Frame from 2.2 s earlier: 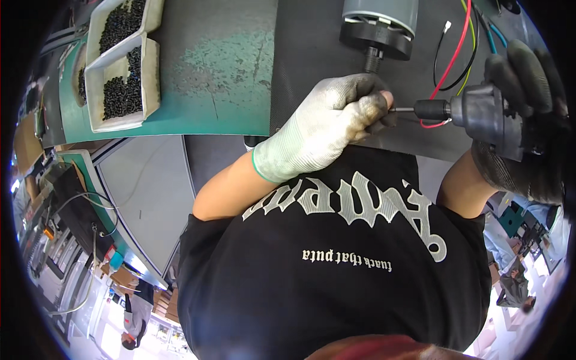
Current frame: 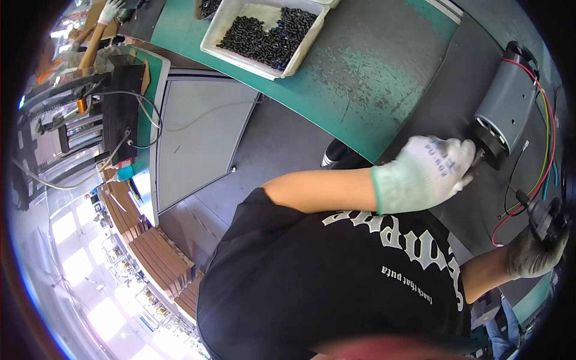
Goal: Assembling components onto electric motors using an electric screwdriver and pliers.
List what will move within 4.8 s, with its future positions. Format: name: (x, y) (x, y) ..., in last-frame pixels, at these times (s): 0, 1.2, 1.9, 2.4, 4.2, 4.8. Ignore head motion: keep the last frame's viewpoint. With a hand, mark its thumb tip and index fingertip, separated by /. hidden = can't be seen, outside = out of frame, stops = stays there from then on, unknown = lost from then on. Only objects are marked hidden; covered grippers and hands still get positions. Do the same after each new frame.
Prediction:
electric screwdriver: (543, 219) (538, 250) (530, 201) (529, 204) hidden hidden
grey electric motor with wires: (506, 103) (498, 133) (496, 129) (495, 132) (508, 109) (508, 109)
left hand: (455, 174)/(447, 158) (485, 170)/(488, 174) (475, 150)/(483, 170) (481, 161)/(481, 173) (200, 4)/(193, 1) (206, 7)/(200, 3)

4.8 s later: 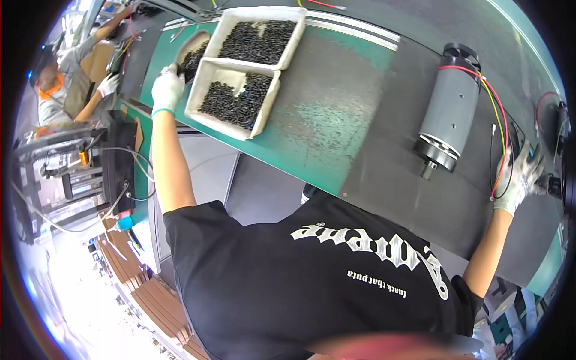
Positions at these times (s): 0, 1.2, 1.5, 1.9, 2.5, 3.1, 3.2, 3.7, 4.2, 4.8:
grey electric motor with wires: (451, 108) (451, 108) (451, 108) (451, 108) (451, 108) (451, 108) (451, 108) (442, 101) (502, 157) (505, 193)
blue-handled pliers: hidden (521, 140) (528, 143) (531, 170) (496, 151) (493, 140) (506, 126) (498, 97) (540, 171) (548, 221)
left hand: (182, 73)/(176, 69) (170, 59)/(173, 57) (186, 44)/(197, 40) (416, 112)/(425, 105) (454, 152)/(463, 131) (459, 110)/(458, 103) (471, 92)/(468, 87) (473, 53)/(441, 43) (516, 211)/(531, 103) (481, 234)/(528, 193)
right hand: (513, 151)/(529, 140) (519, 149)/(529, 136) (521, 146)/(533, 142) (534, 166)/(531, 139) (491, 167)/(509, 118) (493, 158)/(504, 109) (502, 144)/(513, 104) (492, 104)/(483, 92) (544, 185)/(547, 144) (517, 228)/(528, 178)

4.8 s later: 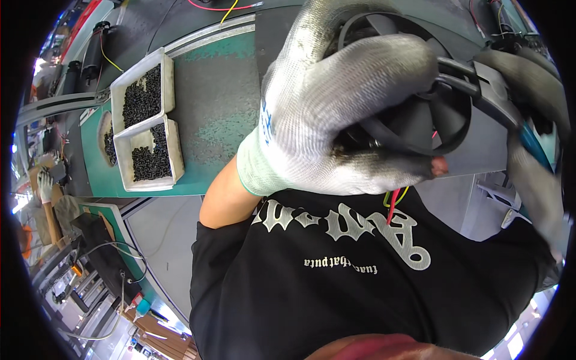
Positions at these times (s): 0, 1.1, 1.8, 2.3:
grey electric motor with wires: (405, 103) (375, 47) outside outside
grey electric motor with wires: (166, 6) (166, 6) (166, 6) outside
blue-handled pliers: (497, 94) (431, 54) stops
left hand: (414, 163)/(434, 82) (392, 158)/(398, 95) (276, 168)/(272, 163) (256, 181)/(253, 179)
right hand: (455, 132)/(418, 65) (384, 67)/(373, 38) outside outside

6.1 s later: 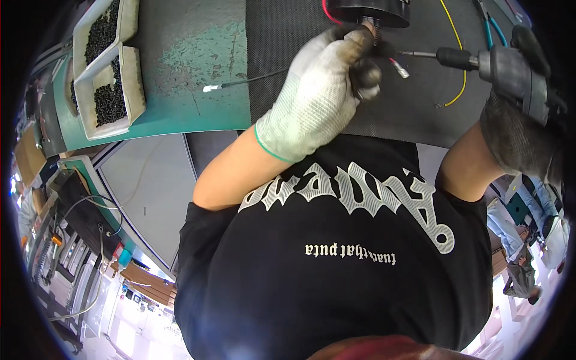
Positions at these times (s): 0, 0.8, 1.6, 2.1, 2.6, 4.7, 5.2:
electric screwdriver: hidden (484, 52) (493, 55) (488, 48) (533, 83) hidden hidden
grey electric motor with wires: (369, 9) (378, 8) (382, 8) (384, 6) outside outside outside
left hand: (354, 28)/(378, 38) (358, 27)/(381, 36) (366, 31)/(386, 36) (377, 30)/(394, 41) (360, 57)/(339, 43) (389, 44)/(410, 81) (381, 35)/(399, 51)

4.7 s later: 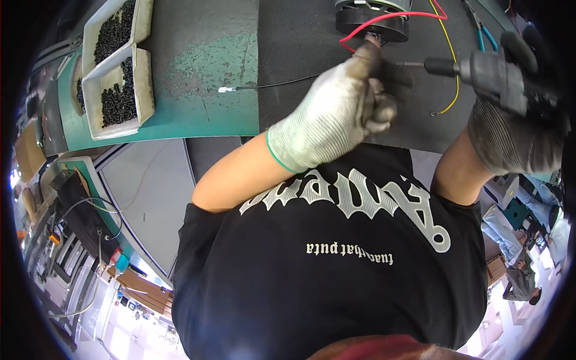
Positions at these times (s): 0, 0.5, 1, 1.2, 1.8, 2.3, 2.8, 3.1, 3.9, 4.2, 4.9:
electric screwdriver: hidden hidden hidden (487, 52) (553, 128) hidden hidden hidden hidden hidden hidden
grey electric motor with wires: (373, 14) (374, 14) (371, 12) outside outside stops
blue-handled pliers: (481, 27) (481, 27) (481, 27) (481, 27) (481, 27) (481, 27) (481, 27) (481, 27) (511, 43) (511, 43) (516, 44)
left hand: (386, 57)/(405, 91) (380, 49)/(395, 64) (385, 49)/(395, 71) (392, 65)/(383, 85) (377, 96)/(370, 82) (74, 88)/(73, 87) (82, 80)/(82, 80) (77, 82)/(76, 83) (68, 93)/(69, 86) (77, 92)/(78, 85) (67, 103)/(69, 99)

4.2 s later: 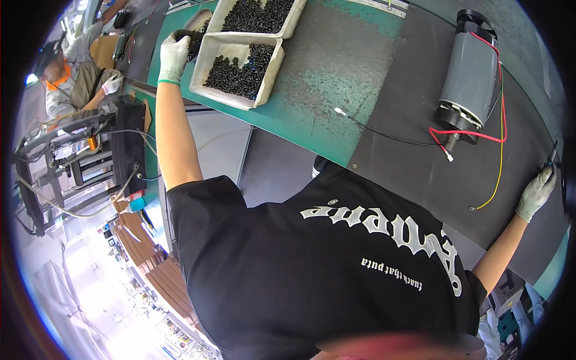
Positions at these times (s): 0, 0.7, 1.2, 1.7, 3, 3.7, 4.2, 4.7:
grey electric motor with wires: (468, 77) (468, 77) (468, 77) (468, 77) (463, 97) (469, 85) (479, 116) (507, 128)
blue-handled pliers: (552, 158) (555, 158) (540, 133) (528, 132) (539, 102) (516, 84) (558, 156) hidden
left hand: (187, 37)/(190, 33) (173, 41)/(178, 39) (474, 71)/(483, 79) (478, 74)/(487, 81) (451, 138)/(448, 146) (443, 44)/(433, 26) (538, 106)/(500, 41) (475, 186)/(535, 68)
right hand: (548, 168)/(550, 163) (550, 168)/(550, 163) (534, 152)/(551, 111) (524, 158)/(544, 113) (527, 114)/(530, 104) (522, 93)/(519, 92) (552, 191)/(551, 133) (545, 228)/(562, 184)

